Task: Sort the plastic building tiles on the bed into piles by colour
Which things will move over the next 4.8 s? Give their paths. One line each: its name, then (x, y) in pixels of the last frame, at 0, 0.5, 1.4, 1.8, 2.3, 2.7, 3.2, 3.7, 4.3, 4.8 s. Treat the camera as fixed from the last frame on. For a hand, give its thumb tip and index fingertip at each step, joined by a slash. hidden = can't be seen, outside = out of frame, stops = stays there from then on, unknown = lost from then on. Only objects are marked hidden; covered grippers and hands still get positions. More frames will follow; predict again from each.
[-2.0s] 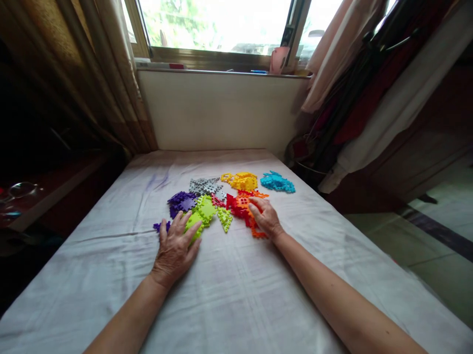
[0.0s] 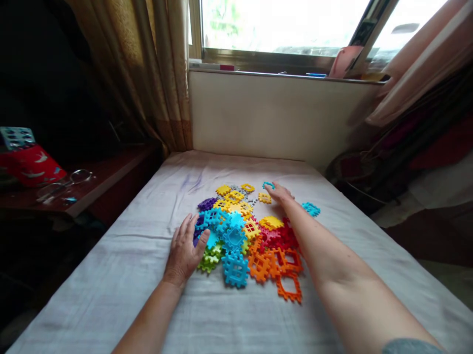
heap of multicoloured plastic tiles: (244, 236) (235, 242) (214, 260) (214, 264) (212, 247) (213, 245) (211, 246) (206, 259) stops
pile of orange tiles: (273, 265) (273, 265) (244, 287) (236, 277) stops
orange window tile: hidden hidden hidden hidden hidden hidden hidden hidden (267, 245) (302, 241)
orange square frame tile: (289, 287) (289, 287) (264, 340) (277, 352) (270, 309) stops
left hand: (204, 232)/(198, 216) (202, 230)/(193, 213) (190, 238)/(184, 221) (199, 335)/(196, 267) (189, 273)/(179, 241) (189, 281)/(185, 246) (190, 279)/(181, 242) (161, 264)/(157, 244) (147, 243)/(148, 234) (148, 243)/(151, 235)
right hand: (262, 185)/(268, 182) (225, 211)/(219, 203) (219, 222)/(224, 209) (258, 329)/(256, 260) (257, 236)/(256, 223) (279, 203)/(285, 199) (242, 211)/(239, 205) (246, 271)/(244, 257) (279, 250)/(271, 250) (315, 247)/(309, 242)

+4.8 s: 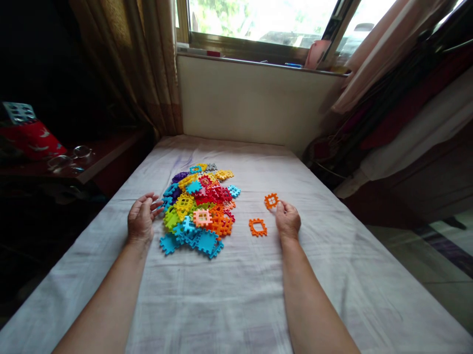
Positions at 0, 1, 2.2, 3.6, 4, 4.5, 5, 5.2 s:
orange square frame tile: (258, 227) (275, 206) hidden hidden hidden hidden hidden hidden
orange lattice tile: hidden hidden hidden (235, 210) (272, 205) hidden hidden hidden
orange solid tile: hidden hidden hidden hidden (218, 221) (216, 224) (219, 226) (246, 209)
right hand: (280, 203)/(277, 203) (275, 210)/(279, 205) (245, 216)/(250, 202) (237, 221)/(240, 211) (268, 211)/(274, 209) (216, 237)/(214, 221) (222, 231)/(222, 223) (248, 214)/(250, 209)

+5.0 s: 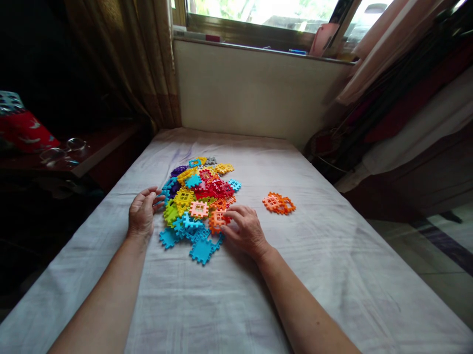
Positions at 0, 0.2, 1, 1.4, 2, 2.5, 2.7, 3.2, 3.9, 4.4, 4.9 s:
orange solid tile: (219, 220) (246, 203) hidden hidden hidden hidden hidden hidden hidden hidden hidden
orange open frame tile: hidden (217, 225) (218, 225) (223, 220) (290, 206) hidden hidden hidden hidden hidden hidden
orange window tile: (200, 208) (200, 208) (200, 208) (200, 208) (200, 208) (200, 208) (200, 208) (198, 210) (283, 191) hidden hidden
right hand: (222, 226)/(222, 218) (248, 209)/(250, 204) (226, 226)/(224, 218) (224, 227)/(224, 215) (287, 206)/(293, 203) (239, 211)/(237, 203) (210, 219)/(208, 210) (205, 219)/(203, 209) (290, 195)/(290, 193) (260, 198)/(257, 197) (229, 210)/(226, 210)

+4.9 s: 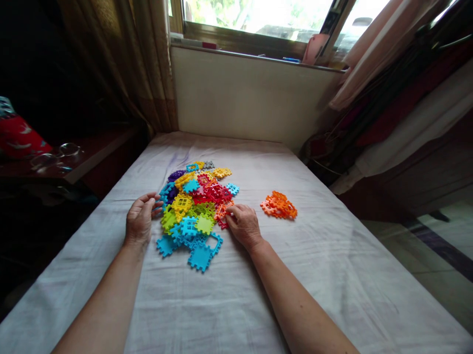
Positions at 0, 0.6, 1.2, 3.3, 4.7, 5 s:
orange lattice tile: (225, 209) (277, 199) hidden hidden hidden hidden
orange plastic tile: hidden (227, 203) (227, 204) (269, 198) hidden hidden
left hand: (156, 200)/(155, 196) (156, 201)/(154, 196) (155, 200)/(155, 196) (201, 220)/(206, 216) (156, 200)/(161, 198) (157, 201)/(162, 199)
right hand: (228, 215)/(225, 214) (279, 203)/(277, 199) (233, 211)/(228, 209) (276, 191)/(273, 194) (218, 187)/(222, 182) (218, 185)/(222, 186)

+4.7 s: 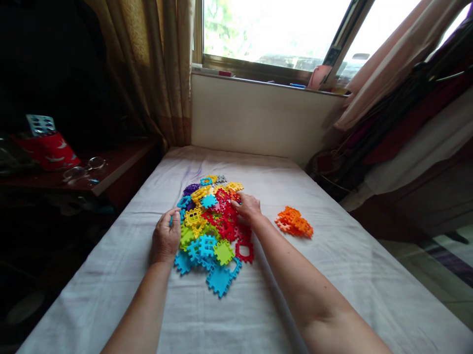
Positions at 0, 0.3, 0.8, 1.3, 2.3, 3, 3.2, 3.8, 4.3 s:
pile of orange tiles: (294, 222) (294, 222) (294, 222) (294, 222) (295, 203) (290, 187) (289, 184) (292, 188) (292, 188)
orange plastic tile: (234, 200) (234, 197) (233, 197) (273, 208) hidden hidden hidden hidden hidden
right hand: (233, 201)/(236, 196) (233, 199)/(236, 200) (229, 199)/(230, 195) (274, 214)/(270, 207) (287, 208)/(297, 196) (276, 186)/(287, 184) (278, 183)/(286, 180) (217, 215)/(218, 199) (253, 231)/(251, 223)

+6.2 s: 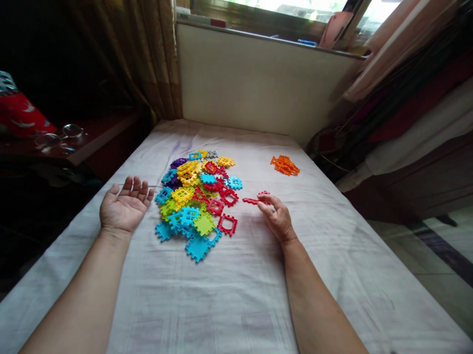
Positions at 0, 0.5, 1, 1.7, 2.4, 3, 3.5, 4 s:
red window tile: (251, 201) (266, 197) (270, 198) hidden hidden hidden hidden hidden
red arch frame tile: (229, 198) (229, 198) (229, 198) (242, 201) (282, 202) (284, 203) (284, 203) hidden
red square frame tile: (227, 224) (227, 224) (227, 224) (227, 224) (227, 224) (226, 224) (232, 216) (277, 201)
right hand: (259, 202)/(258, 199) (263, 202)/(269, 194) (271, 202)/(276, 194) (240, 205)/(240, 204) (279, 200)/(280, 199) (231, 237)/(229, 218) (237, 223)/(236, 212) (273, 206)/(276, 204)

